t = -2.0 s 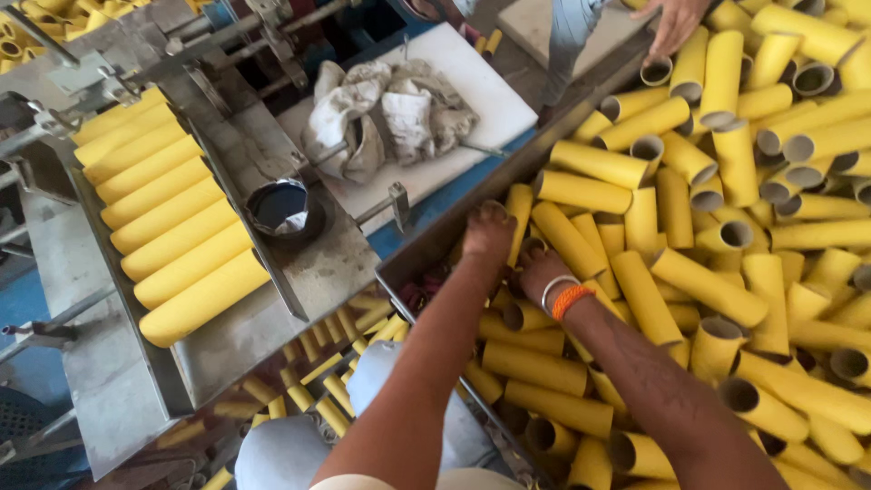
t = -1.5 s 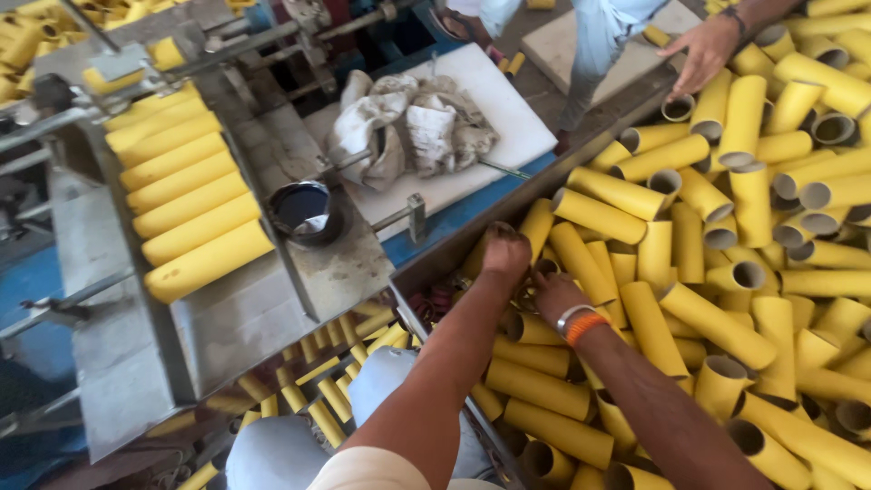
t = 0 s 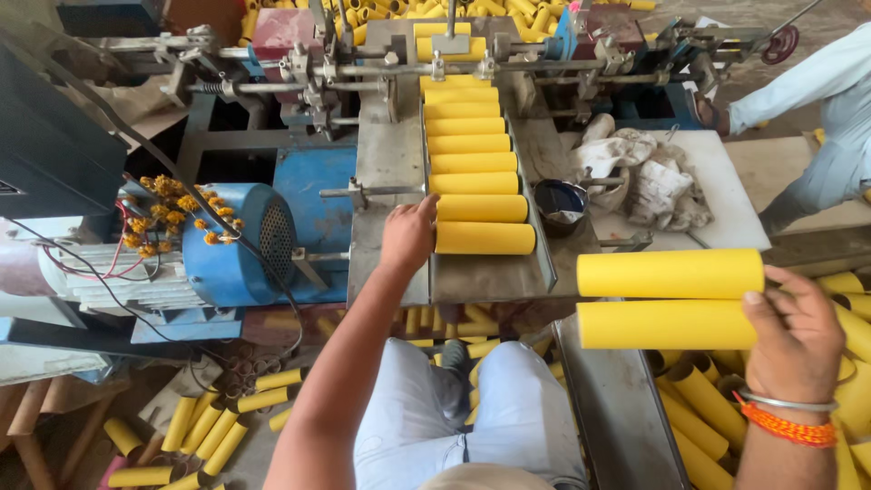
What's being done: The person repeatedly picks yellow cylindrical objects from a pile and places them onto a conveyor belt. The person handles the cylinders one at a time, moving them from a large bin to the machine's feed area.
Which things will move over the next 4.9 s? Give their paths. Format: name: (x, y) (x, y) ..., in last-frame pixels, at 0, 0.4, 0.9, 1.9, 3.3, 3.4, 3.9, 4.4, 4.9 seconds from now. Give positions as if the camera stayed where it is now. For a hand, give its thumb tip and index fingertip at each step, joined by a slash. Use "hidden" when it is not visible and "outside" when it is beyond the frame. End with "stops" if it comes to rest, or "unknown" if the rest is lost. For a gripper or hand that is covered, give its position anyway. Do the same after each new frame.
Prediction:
pair of yellow cardboard tubes: (483, 223) (453, 149) stops
pair of yellow cardboard tubes: (670, 299) (583, 284) (535, 280) (480, 250) (453, 157) stops
left hand: (433, 222)/(435, 195) (447, 288)/(433, 257) (470, 341)/(447, 284) (455, 311)/(449, 270) (428, 296)/(416, 265) (427, 298)/(416, 266) (428, 295)/(416, 262) (452, 293)/(428, 255) (471, 290)/(480, 224)
right hand: (748, 298)/(766, 281) (644, 272)/(653, 246) (589, 266)/(595, 243) (524, 236)/(528, 217) (636, 369)/(617, 332) (638, 371)/(617, 332) (658, 386)/(648, 378) unknown

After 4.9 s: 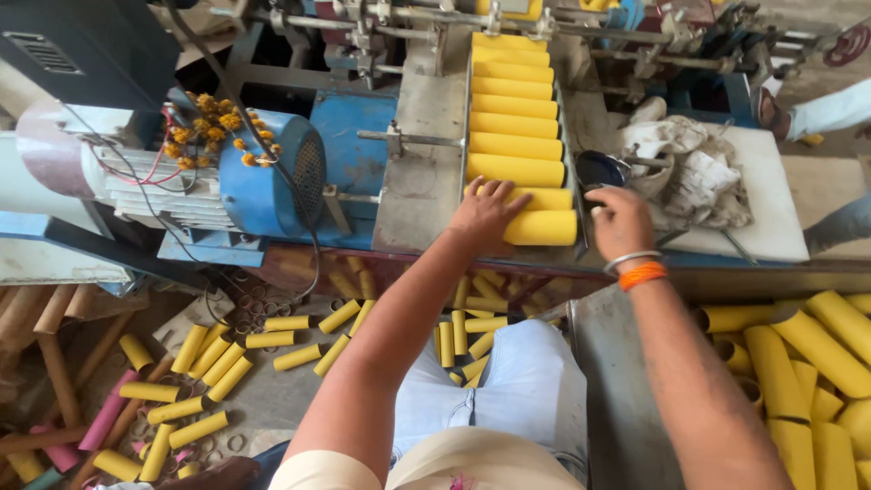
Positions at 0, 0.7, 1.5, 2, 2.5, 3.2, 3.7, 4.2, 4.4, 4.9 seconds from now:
pair of yellow cardboard tubes: (525, 214) (531, 122) stops
pair of yellow cardboard tubes: hidden hidden hidden hidden (526, 217) (518, 205) (541, 158) stops
yellow cardboard tube: hidden hidden hidden hidden hidden hidden hidden (674, 316) (596, 262) (520, 218)
left hand: (511, 254)/(532, 189) (465, 341)/(458, 311) (474, 347)/(469, 327) (485, 301)/(476, 282) (503, 259)/(510, 197) (518, 253)/(520, 209) (652, 366)/(674, 335) (713, 350)/(793, 306) (614, 291)/(670, 245) (538, 259)/(551, 196)
right hand: (600, 212)/(595, 198) (658, 364)/(665, 347) (703, 383)/(686, 375) unknown

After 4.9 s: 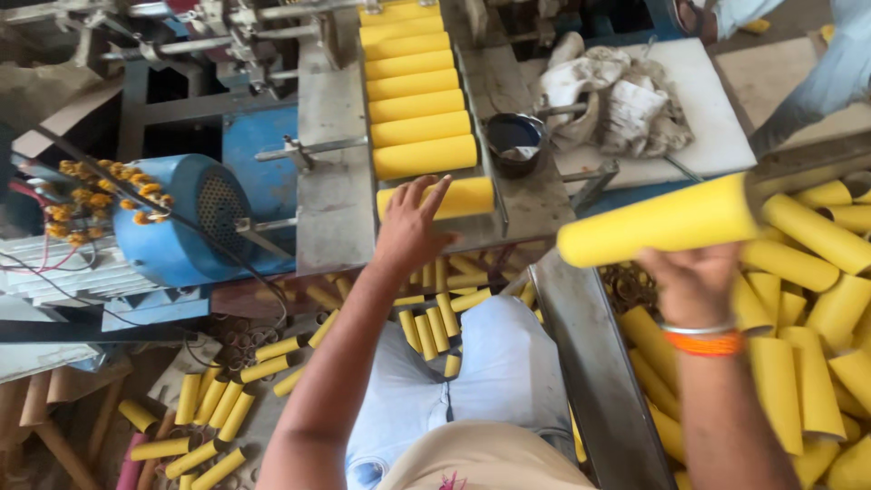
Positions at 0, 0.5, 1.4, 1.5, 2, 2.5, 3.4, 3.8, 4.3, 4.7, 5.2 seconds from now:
yellow cardboard tube: (435, 200) (428, 141) stops
yellow cardboard tube: (660, 222) (437, 216) (433, 155) stops
yellow cardboard tube: hidden hidden (646, 315) (649, 315) (701, 308) (724, 283) (425, 151) stops
yellow cardboard tube: hidden hidden hidden hidden hidden hidden (473, 214) (441, 205) (426, 166) stops
pair of yellow cardboard tubes: hidden hidden hidden hidden hidden hidden hidden hidden (647, 267) (642, 285) (714, 252)
left hand: (461, 237)/(452, 173) (443, 242)/(453, 188) (612, 319)/(634, 286) (635, 326)/(656, 299) (659, 338)/(694, 272) (695, 319)/(707, 248) (444, 211)/(433, 172) (434, 237)/(432, 188) (571, 311)/(585, 270) (530, 314)/(531, 274) (525, 302)/(526, 258)
right hand: (638, 246)/(677, 220) (611, 257)/(615, 234) (637, 320)/(631, 306) (620, 343)/(612, 331) (705, 309)/(716, 290) (703, 321)/(740, 305) (497, 205)/(516, 175) (628, 245)/(639, 227) (624, 305)/(627, 284) (585, 294)/(583, 279) (755, 236)/(760, 217)

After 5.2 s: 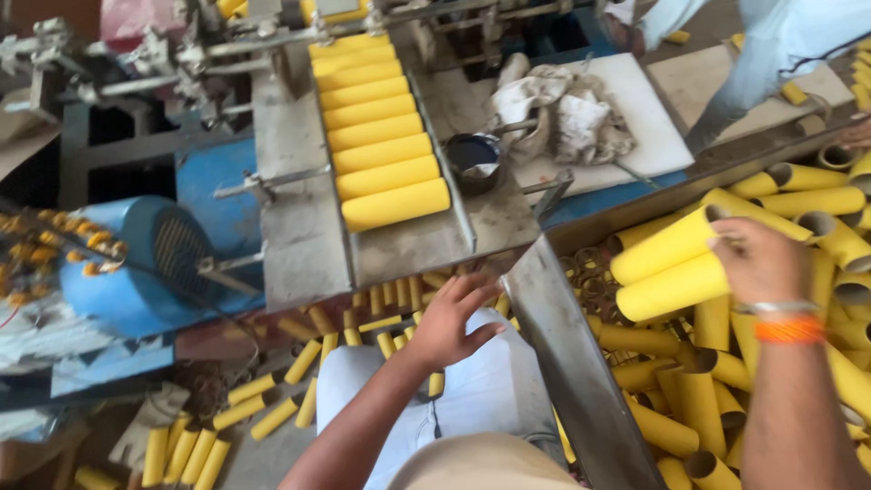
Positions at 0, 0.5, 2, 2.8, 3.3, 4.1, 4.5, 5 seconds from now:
pair of yellow cardboard tubes: (674, 264) (446, 229) (391, 173) stops
pair of yellow cardboard tubes: hidden hidden hidden (584, 265) (448, 247) (397, 202) stops
left hand: (503, 330)/(499, 287) (438, 289)/(406, 216) (564, 343)/(565, 291) (474, 285)/(446, 226) (397, 283)/(364, 219) (545, 296)/(552, 246) (624, 339)/(611, 320) (616, 337)/(614, 315)
right hand: (708, 246)/(710, 228) (486, 203)/(486, 184) (638, 299)/(642, 292) (649, 263)/(644, 257) (504, 234)/(492, 223) (566, 310)/(562, 298) (687, 287)/(698, 272) (724, 272)/(745, 255)

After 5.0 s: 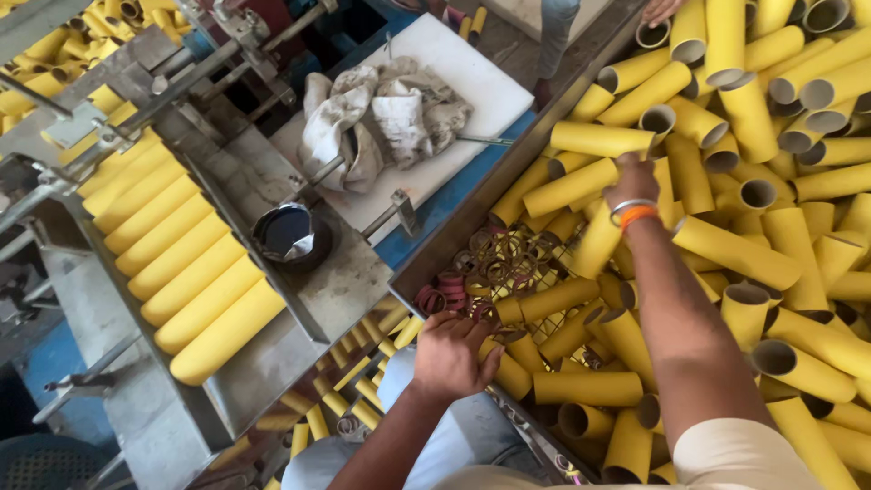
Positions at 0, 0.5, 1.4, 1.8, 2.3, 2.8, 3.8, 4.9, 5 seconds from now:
yellow cardboard tube: (600, 238) (507, 240) (273, 336) (214, 303) stops
yellow cardboard tube: (656, 197) (527, 273) (392, 349) (322, 336) (251, 353) (233, 307) stops
pair of yellow cardboard tubes: hidden hidden hidden hidden hidden hidden (618, 265) (246, 360) (246, 359)
left hand: (499, 351)/(490, 327) (502, 358)/(479, 297) (275, 371)/(247, 325) (297, 388)/(257, 347) (327, 376)/(288, 334) (550, 367)/(546, 327) (542, 397)/(538, 357) (281, 394)/(244, 364) (284, 396)/(248, 365)
right hand: (603, 190)/(614, 165) (537, 238)/(534, 221) (398, 317)/(390, 293) (298, 325)/(291, 304) (492, 302)/(492, 280) (626, 268)/(649, 233) (669, 237)/(679, 214) (300, 340)/(290, 317) (314, 344)/(309, 321)

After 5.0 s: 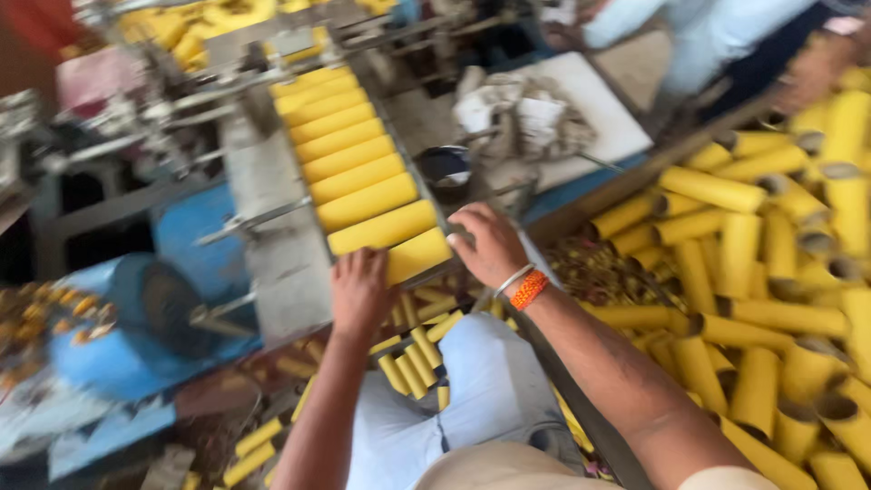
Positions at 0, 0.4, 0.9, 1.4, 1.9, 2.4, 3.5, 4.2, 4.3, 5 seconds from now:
pair of yellow cardboard tubes: (391, 242) (387, 234) (359, 199) stops
yellow cardboard tube: hidden hidden (658, 283) (443, 107) (418, 129) (446, 124) (359, 197) stops
pair of yellow cardboard tubes: hidden hidden hidden hidden hidden hidden hidden (632, 212) (635, 213) (499, 218)
left hand: (400, 289)/(385, 251) (395, 279)/(372, 249) (438, 284)/(428, 258) (364, 280)/(348, 264) (361, 279)/(349, 271) (367, 294)/(344, 277) (628, 319)/(637, 299) (629, 299)/(605, 286) (632, 296)/(610, 281) (465, 292)/(415, 216)
right hand: (454, 241)/(455, 221) (651, 309)/(660, 288) (661, 262)/(648, 249) (456, 100)/(446, 77) (415, 113)/(406, 94) (474, 89)/(474, 70) (604, 310)/(608, 294) (651, 195)/(655, 199) (648, 205)/(645, 205) (550, 199)/(544, 179)

